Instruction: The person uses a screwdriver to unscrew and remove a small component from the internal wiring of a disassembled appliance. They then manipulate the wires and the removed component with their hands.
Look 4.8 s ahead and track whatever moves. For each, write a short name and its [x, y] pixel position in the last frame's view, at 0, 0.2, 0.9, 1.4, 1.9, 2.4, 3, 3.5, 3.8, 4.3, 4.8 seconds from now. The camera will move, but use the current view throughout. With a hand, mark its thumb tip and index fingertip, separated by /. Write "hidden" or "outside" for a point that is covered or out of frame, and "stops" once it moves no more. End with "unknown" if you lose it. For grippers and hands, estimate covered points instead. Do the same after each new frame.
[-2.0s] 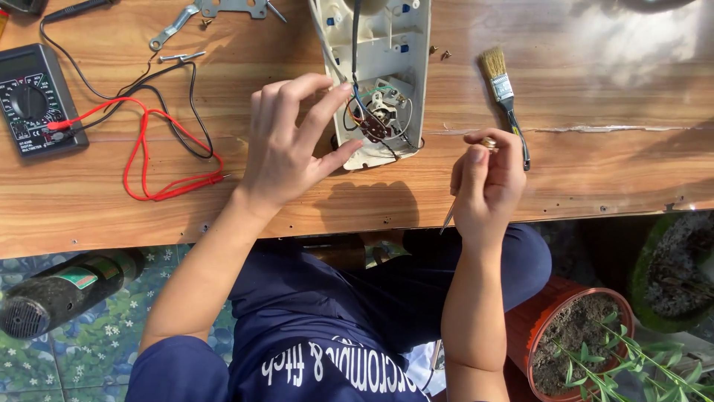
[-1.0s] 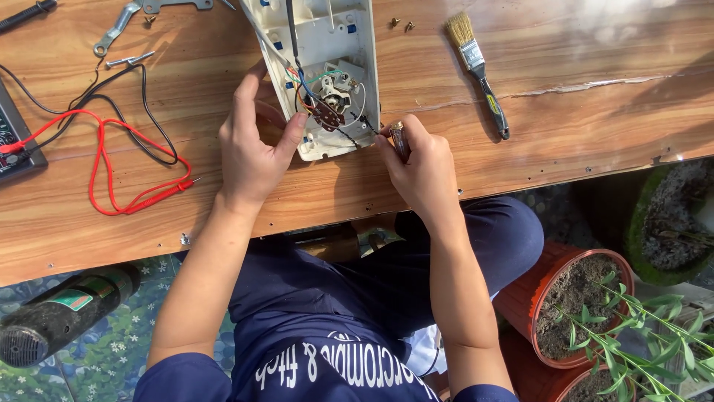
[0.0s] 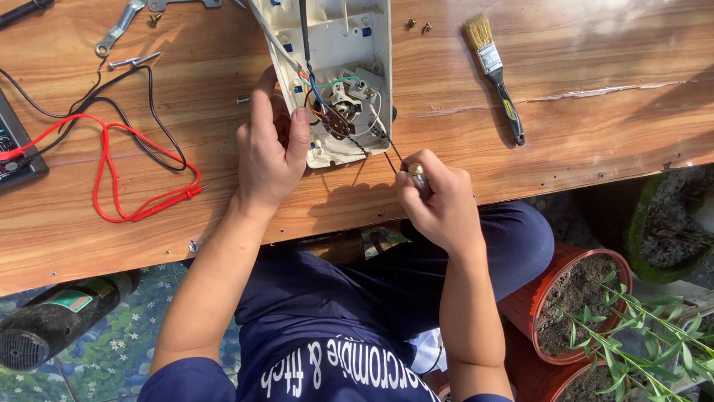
clear-handled tester screwdriver: [418, 179] [442, 170] [517, 133] [450, 112] [400, 106] stops
white plastic appliance housing: [332, 47] [334, 49] [337, 50] [334, 50] [331, 40] [329, 36] [326, 34] [325, 26] [324, 13] stops
small grey pull switch with wires: [357, 85] [357, 85] [357, 85] [357, 85] [357, 85] [357, 85] [357, 85] [356, 88] [337, 92] [339, 99] [333, 135]
black pull cord with loop: [397, 156] [412, 151] [464, 123] [404, 147] stops
round brown wired switch plate: [337, 123] [337, 123] [337, 123] [337, 123] [337, 123] [337, 123] [336, 123] [321, 132] [308, 143] [307, 148] [290, 147]
left hand: [298, 110]/[280, 72] [301, 111]/[281, 74] [304, 110]/[282, 70] [304, 107]/[280, 72] [299, 107]/[277, 71] [296, 107]/[274, 69] [353, 134]/[284, 81] [331, 140]/[283, 84] [324, 157]/[274, 100] [323, 170]/[271, 112] [263, 214]/[213, 131]
right hand: [404, 178]/[409, 182] [422, 164]/[432, 187] [486, 118]/[484, 123] [440, 101]/[444, 85] [418, 81]/[421, 63] [374, 96]/[364, 59] [381, 81]/[362, 61] [382, 92]/[358, 75] [355, 91]/[342, 79] [363, 99]/[348, 75] [342, 142]/[332, 108]

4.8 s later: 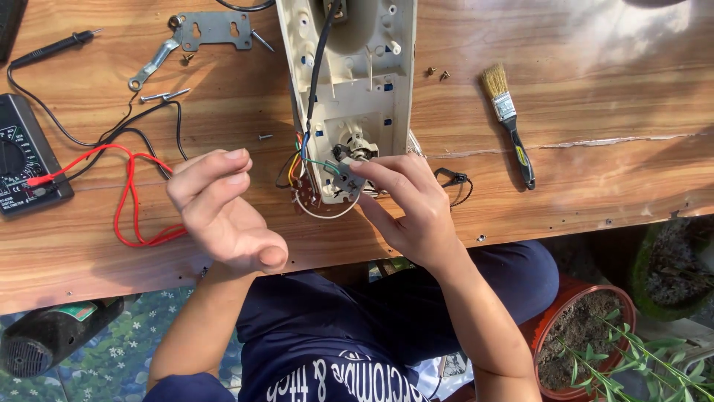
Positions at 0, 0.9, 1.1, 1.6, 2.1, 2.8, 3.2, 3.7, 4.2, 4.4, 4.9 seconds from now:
white plastic appliance housing: [351, 78] [351, 78] [351, 78] [349, 57] [344, 54] [338, 48] stops
small grey pull switch with wires: [349, 179] [365, 164] [362, 166] [363, 164] [367, 165] [361, 169] [363, 172] [368, 174] [370, 179] [370, 183] [372, 186]
round brown wired switch plate: [309, 192] hidden hidden [336, 201] [332, 203] [331, 199] [337, 200] [342, 204] [341, 208] [343, 211] [345, 214]
left hand: [284, 269]/[240, 186] [350, 165]/[341, 142] [347, 168]/[352, 136] [324, 144]/[319, 147] [321, 142]/[319, 153] [317, 149]/[317, 161] [322, 155]/[320, 166] [325, 156]/[323, 170] [318, 154]/[321, 172] [319, 158]/[322, 179] [317, 165]/[322, 183]
right hand: [359, 191]/[352, 163] [396, 172]/[396, 139] [361, 172]/[366, 151] [371, 174]/[377, 150] [375, 174]/[376, 150] [364, 172]/[364, 154] [365, 175]/[364, 156] [371, 177]/[373, 160] [371, 184]/[370, 163] [372, 190]/[370, 167] [375, 193]/[372, 170]

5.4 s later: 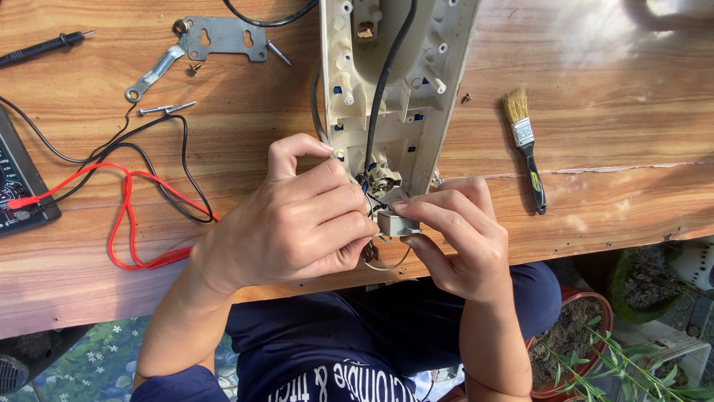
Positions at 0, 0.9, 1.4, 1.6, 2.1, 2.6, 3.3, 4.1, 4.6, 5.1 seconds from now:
small grey pull switch with wires: [397, 221] [408, 219] [409, 220] [417, 215] [428, 201] [426, 190] [388, 198] [379, 198] [384, 207] [376, 197]
black pull cord with loop: hidden [494, 232] [494, 232] [494, 232] [494, 232] [495, 235] [475, 250] [485, 262] [478, 265] [487, 272]
round brown wired switch plate: [369, 251] [375, 254] [367, 255] [374, 250] [390, 246] [403, 241] [377, 263] [365, 262] [365, 268] [363, 260]
left hand: [373, 216]/[353, 232] [377, 211]/[374, 215] [379, 219]/[391, 171] [389, 249]/[416, 194] [431, 221]/[447, 182] [416, 192]/[439, 173] [383, 198]/[387, 183] [371, 196]/[375, 174] [378, 204]/[382, 185] [367, 191]/[376, 169]
right hand: [406, 236]/[404, 208] [415, 238]/[418, 199] [407, 241]/[421, 205] [410, 234]/[428, 196] [428, 223]/[457, 185] [440, 226]/[441, 204] [461, 243]/[454, 251] [465, 254]/[477, 276] [455, 256]/[465, 276] [466, 260]/[473, 283]

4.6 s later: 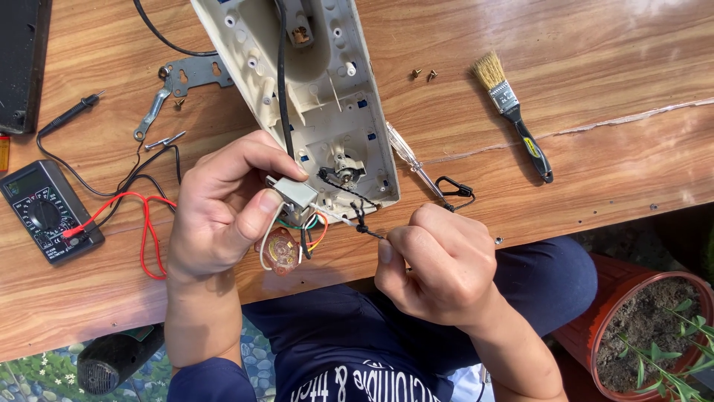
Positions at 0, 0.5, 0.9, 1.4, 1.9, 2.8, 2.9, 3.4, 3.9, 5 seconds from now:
small grey pull switch with wires: [295, 194] [288, 186] [271, 203] [273, 200] [277, 207] [337, 196] [336, 192] [334, 183] [335, 192] [327, 183]
black pull cord with loop: [382, 237] [390, 243] [352, 261] [364, 277] [380, 270] [367, 212] [374, 206] hidden hidden [378, 226]
round brown wired switch plate: [281, 252] [283, 246] [247, 257] [254, 254] [259, 260] [313, 248] [313, 243] [316, 229] [318, 234] [309, 238]
left hand: [274, 191]/[299, 175] [268, 181]/[292, 162] [251, 191]/[283, 180] [251, 190]/[280, 174] [256, 197]/[284, 182] [324, 201]/[341, 181] [325, 198]/[338, 180] [329, 195]/[346, 168] [328, 202]/[340, 184] [316, 183]/[329, 167]
right hand: [388, 234]/[405, 254] [398, 238]/[413, 260] [359, 259]/[379, 276] [361, 283]/[390, 296] [374, 273]/[403, 291] [382, 207]/[383, 217] [385, 205]/[386, 208] [355, 212]/[362, 183] [359, 200]/[361, 181] [394, 219]/[418, 248]

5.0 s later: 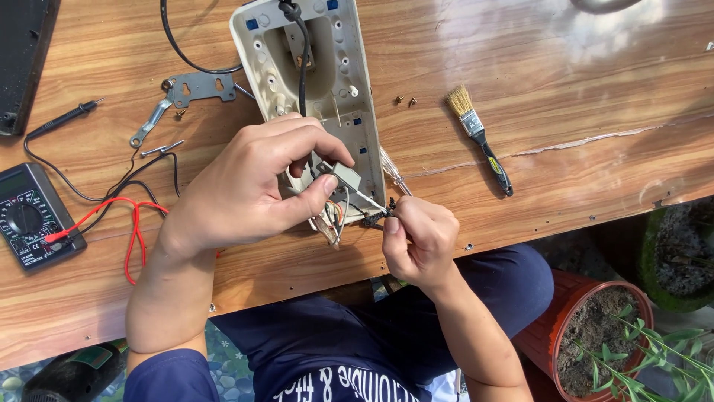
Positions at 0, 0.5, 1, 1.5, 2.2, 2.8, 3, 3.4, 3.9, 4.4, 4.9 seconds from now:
small grey pull switch with wires: [345, 178] [346, 170] [354, 185] [349, 174] [353, 179] [334, 168] [322, 153] [305, 133] [312, 137] [336, 164] [342, 206]
black pull cord with loop: [385, 217] [391, 223] [391, 225] [393, 223] [392, 218] [392, 201] [416, 195] [421, 188] [432, 183] [406, 182] [429, 190]
round brown wired switch plate: [328, 224] [330, 221] [331, 233] [328, 229] [331, 228] [317, 219] [314, 217] [307, 203] [312, 203] [321, 216] [331, 238]
left hand: [337, 176]/[346, 165] [335, 169]/[348, 160] [343, 187]/[355, 174] [336, 177]/[351, 162] [340, 182]/[356, 169] [322, 171]/[333, 157] [305, 157]/[319, 142] [293, 136]/[300, 122] [298, 143]/[308, 124] [322, 161]/[340, 149] [326, 195]/[358, 214]
right hand: [394, 215]/[413, 242] [402, 229]/[421, 254] [405, 226]/[422, 254] [411, 224]/[429, 253] [407, 219]/[424, 247] [402, 203]/[397, 208] [433, 193]/[427, 201] [446, 187]/[438, 201] [471, 176]/[458, 190] [420, 179]/[427, 171] [337, 227]/[350, 199]

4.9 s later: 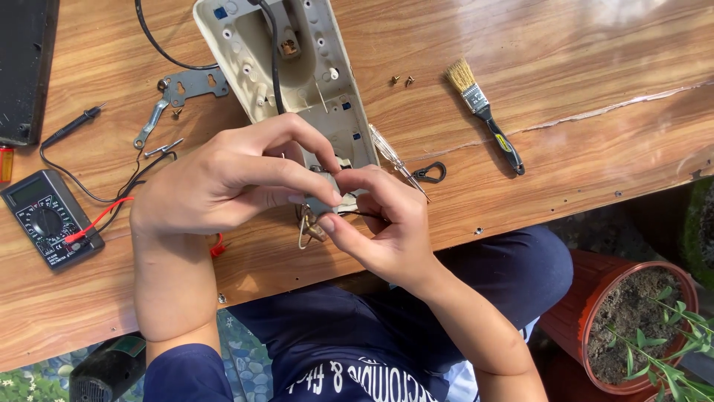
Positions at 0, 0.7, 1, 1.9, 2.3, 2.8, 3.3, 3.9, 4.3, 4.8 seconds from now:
small grey pull switch with wires: [324, 194] [326, 195] [325, 186] [342, 180] [346, 182] [350, 182] [350, 180] [341, 190] [334, 196] [333, 199]
round brown wired switch plate: [314, 228] [314, 224] [314, 222] hidden hidden hidden [341, 214] hidden hidden hidden
left hand: [302, 184]/[335, 202] [308, 202]/[330, 166] [320, 192]/[325, 151] [341, 179]/[337, 163] [345, 181]/[339, 164] [347, 183]/[342, 164] [343, 184]/[343, 160] [345, 201]/[351, 159] [326, 189]/[335, 170] [335, 201]/[339, 177]
right hand: [323, 216]/[335, 187] [315, 222]/[341, 190] [351, 199]/[344, 182] [365, 186]/[352, 174] [368, 186]/[359, 176] [376, 188]/[368, 176] [372, 190]/[368, 175] [337, 203]/[359, 174] [335, 195]/[347, 173] [337, 196]/[351, 175]

